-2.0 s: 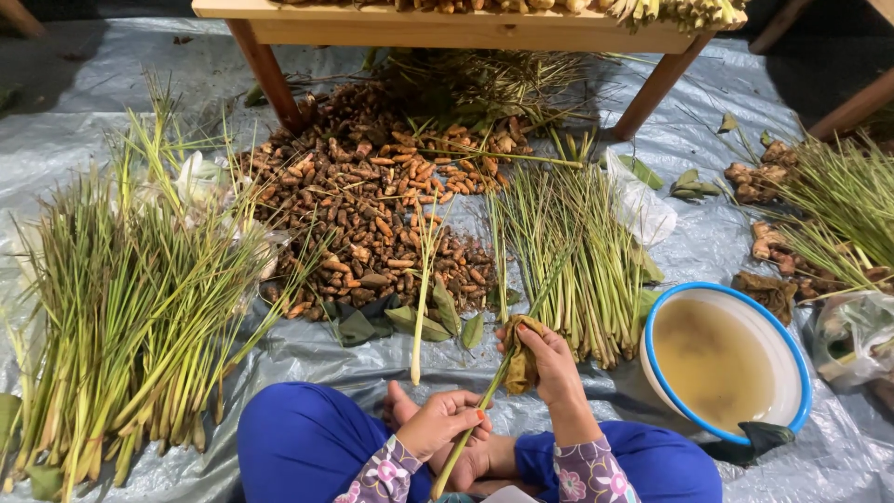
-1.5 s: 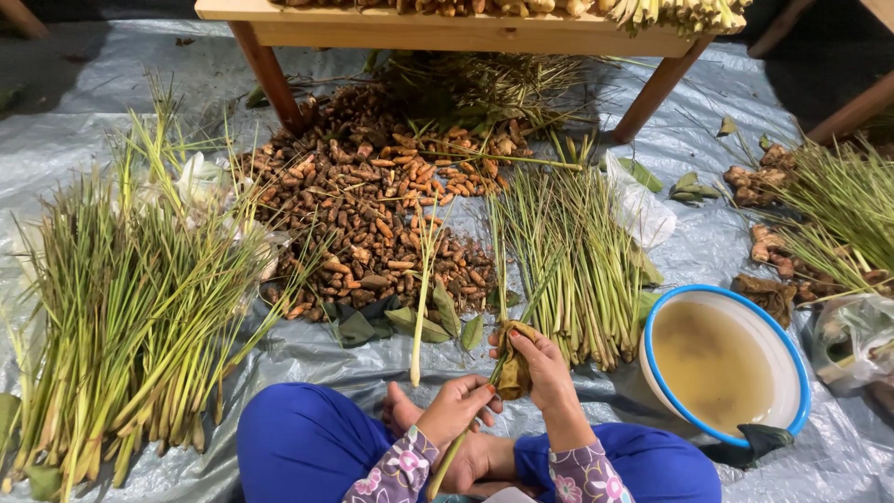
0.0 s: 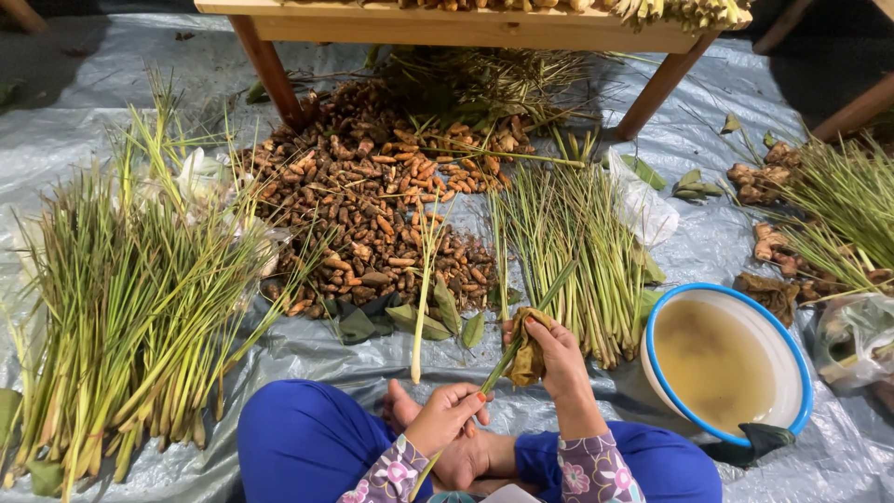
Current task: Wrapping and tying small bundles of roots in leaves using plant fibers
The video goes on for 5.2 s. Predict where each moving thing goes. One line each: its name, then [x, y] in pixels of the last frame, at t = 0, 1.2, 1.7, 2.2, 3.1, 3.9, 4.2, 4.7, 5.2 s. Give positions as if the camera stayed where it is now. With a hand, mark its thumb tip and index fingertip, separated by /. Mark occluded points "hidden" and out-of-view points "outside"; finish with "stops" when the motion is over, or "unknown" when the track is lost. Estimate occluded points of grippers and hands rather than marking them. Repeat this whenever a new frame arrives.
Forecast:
crumpled yellow-brown rag: [527, 351] [526, 349] [531, 344] [536, 339] [541, 333] [542, 328] [544, 326] [566, 311] [559, 351]
lemongrass stalk: [487, 386] [485, 385] [479, 392] [473, 399] [467, 401] [464, 402] [465, 402] [469, 401] [432, 316]
left hand: [484, 394]/[487, 409] [481, 398]/[490, 401] [476, 404]/[485, 409] [471, 412]/[480, 417] [469, 414]/[476, 419] [463, 412]/[474, 416] [464, 412]/[473, 416] [462, 414]/[471, 418] [425, 332]/[433, 323]
right hand: [527, 322]/[519, 315] [524, 322]/[515, 318] [531, 317]/[525, 311] [538, 313]/[531, 307] [545, 303]/[537, 300] [546, 296]/[541, 293] [548, 294]/[544, 289] [577, 287]/[575, 276] [576, 326]/[572, 323]

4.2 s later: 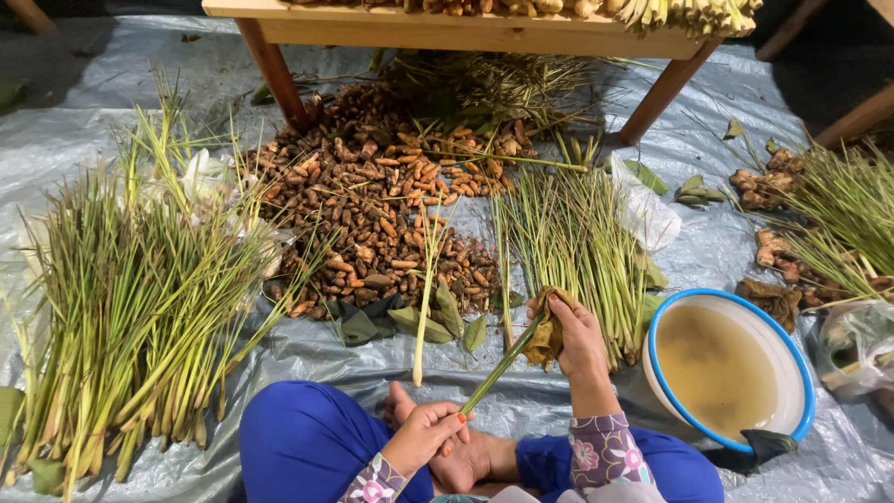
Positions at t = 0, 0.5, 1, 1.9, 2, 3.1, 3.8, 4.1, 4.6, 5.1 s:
crumpled yellow-brown rag: [546, 330] [569, 315] [560, 355] [554, 376] [553, 378] [547, 369] [516, 379] stops
lemongrass stalk: [471, 404] [472, 405] [429, 322] [427, 284] [427, 285] [430, 305] stops
lemongrass stalk: [506, 272] [506, 272] [506, 272] [506, 272] [506, 272] [486, 289] [534, 310] [541, 315] [541, 314] [529, 311]
left hand: [466, 414]/[475, 419] [464, 416]/[473, 421] [427, 334]/[435, 326] [423, 290]/[418, 277] [424, 293]/[420, 280] [504, 340]/[500, 344] [516, 390]/[507, 383] [527, 406]/[520, 386] [523, 397]/[527, 393] [521, 400]/[524, 398]
right hand: [550, 298]/[546, 293] [580, 291]/[578, 280] [577, 330]/[574, 327] [560, 351]/[551, 349] [561, 351]/[552, 349] [565, 357]/[567, 348] [536, 375]/[522, 359] [522, 377]/[521, 366] [526, 372]/[523, 352] [521, 378]/[517, 367]

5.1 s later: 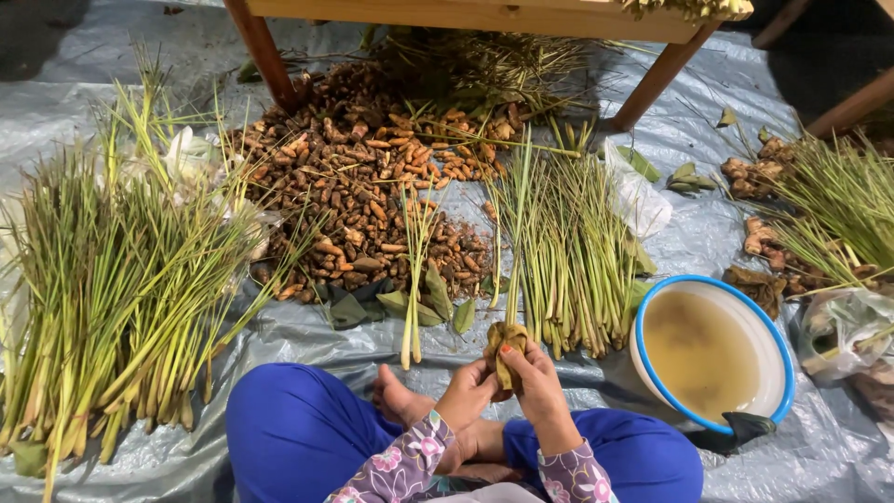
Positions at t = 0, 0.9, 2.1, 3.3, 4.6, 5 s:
lemongrass stalk: [514, 281] [537, 296] [529, 306] [524, 314] [525, 320] [524, 323]
left hand: [505, 373]/[509, 372] [508, 400]/[506, 406] [507, 388]/[513, 381] [503, 383]/[511, 382] [488, 402]/[496, 399] [482, 407]/[491, 407]
right hand: [505, 351]/[502, 341] [520, 336]/[514, 334] [514, 336]/[512, 336] [509, 336]/[507, 339] [516, 330]/[515, 331] [519, 328]/[521, 330]

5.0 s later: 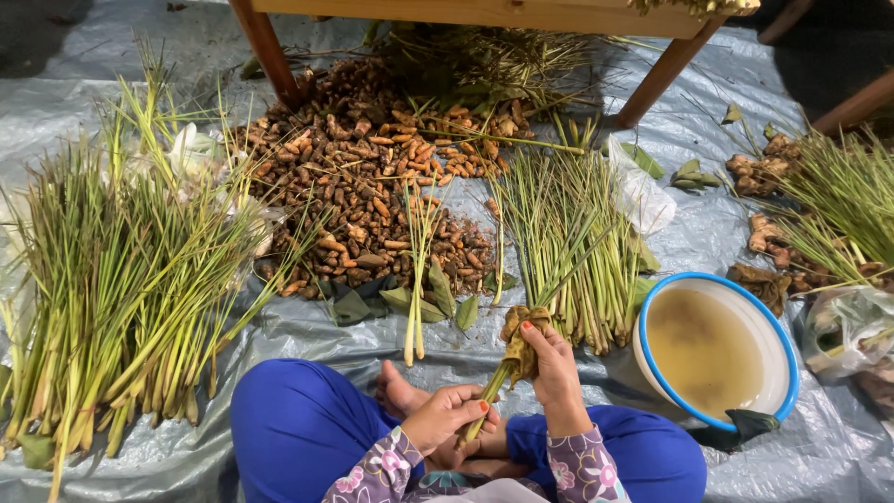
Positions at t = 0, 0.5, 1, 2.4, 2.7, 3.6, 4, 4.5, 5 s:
crumpled yellow-brown rag: [522, 344] [531, 337] [536, 332] [536, 332] [537, 330] [538, 327] [533, 328] [529, 327] [535, 318]
lemongrass stalk: [528, 321] [528, 338] [531, 343] [521, 353] [519, 352] [515, 353] [513, 353] stops
left hand: [487, 404]/[495, 405] [485, 412]/[488, 416] [493, 411]/[494, 412] [488, 403]/[486, 419] [484, 404]/[483, 421] [484, 404]/[483, 416] [499, 376]/[505, 377] [488, 386]/[494, 396] [474, 397]/[472, 418]
right hand: [524, 326]/[526, 328] [535, 317]/[531, 317] [544, 315]/[539, 310] [543, 315]/[542, 314] [544, 311]/[544, 311] [546, 305]/[544, 305] [540, 307]/[540, 308] [535, 307]/[535, 306] [541, 298]/[541, 300]

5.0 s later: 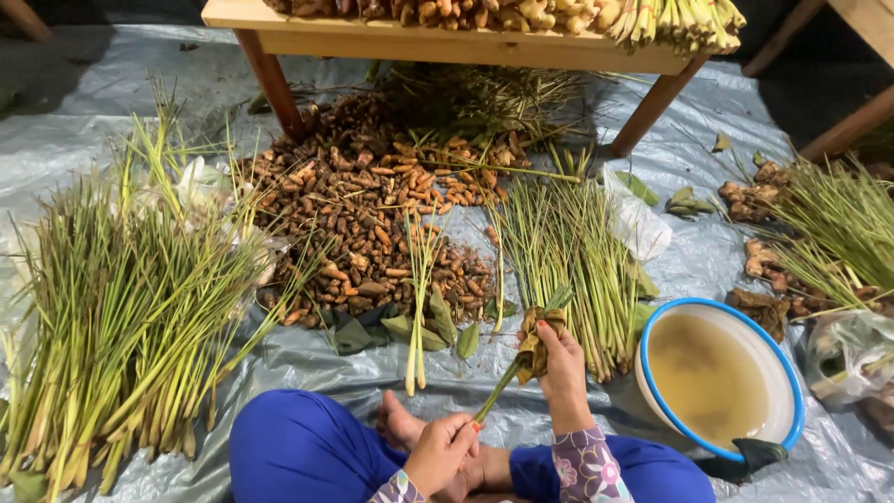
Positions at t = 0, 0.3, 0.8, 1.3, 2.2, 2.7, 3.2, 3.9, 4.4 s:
crumpled yellow-brown rag: [535, 344] [538, 340] [540, 336] [546, 331] [552, 328] [554, 327] [582, 307] [499, 372] [494, 364]
lemongrass stalk: [507, 377] [506, 379] [503, 382] [502, 385] [501, 385] [499, 385] [464, 382] [484, 367] [497, 356]
left hand: [476, 425]/[474, 446] [473, 425]/[483, 433] [472, 430]/[483, 435] [467, 435]/[478, 440] [464, 437]/[472, 443] [460, 434]/[470, 437] [448, 410]/[460, 415] [484, 367]/[489, 375] [495, 376]/[499, 377]
right hand: [540, 324]/[540, 326] [542, 320]/[541, 318] [543, 316]/[545, 316] [549, 314]/[550, 312] [556, 310]/[556, 308] [561, 307]/[560, 304] [619, 304]/[604, 299] [519, 358]/[496, 347] [497, 361]/[496, 345]

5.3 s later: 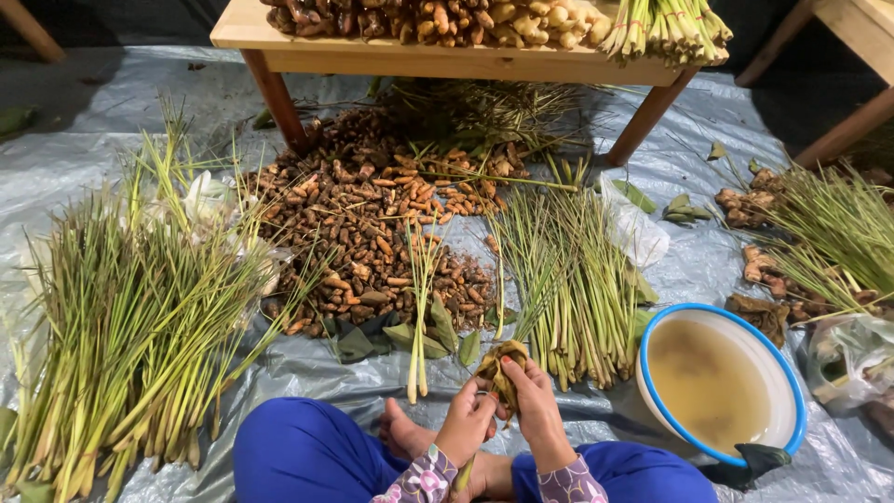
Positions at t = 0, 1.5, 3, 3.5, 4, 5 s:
crumpled yellow-brown rag: [501, 372] [512, 368] [524, 351] [533, 346] [543, 338] [560, 316]
lemongrass stalk: [500, 374] [501, 389] [499, 391] [499, 391] [500, 393] [506, 383]
left hand: [495, 395]/[498, 392] [490, 414]/[491, 417] [477, 428]/[475, 430] [475, 432]/[472, 436] [472, 437]/[468, 437] [449, 448]/[460, 465]
right hand: [502, 360]/[505, 365] [520, 347]/[519, 346] [533, 334]/[534, 331] [540, 329]/[543, 323] [551, 319]/[559, 321] [572, 300]/[576, 294]

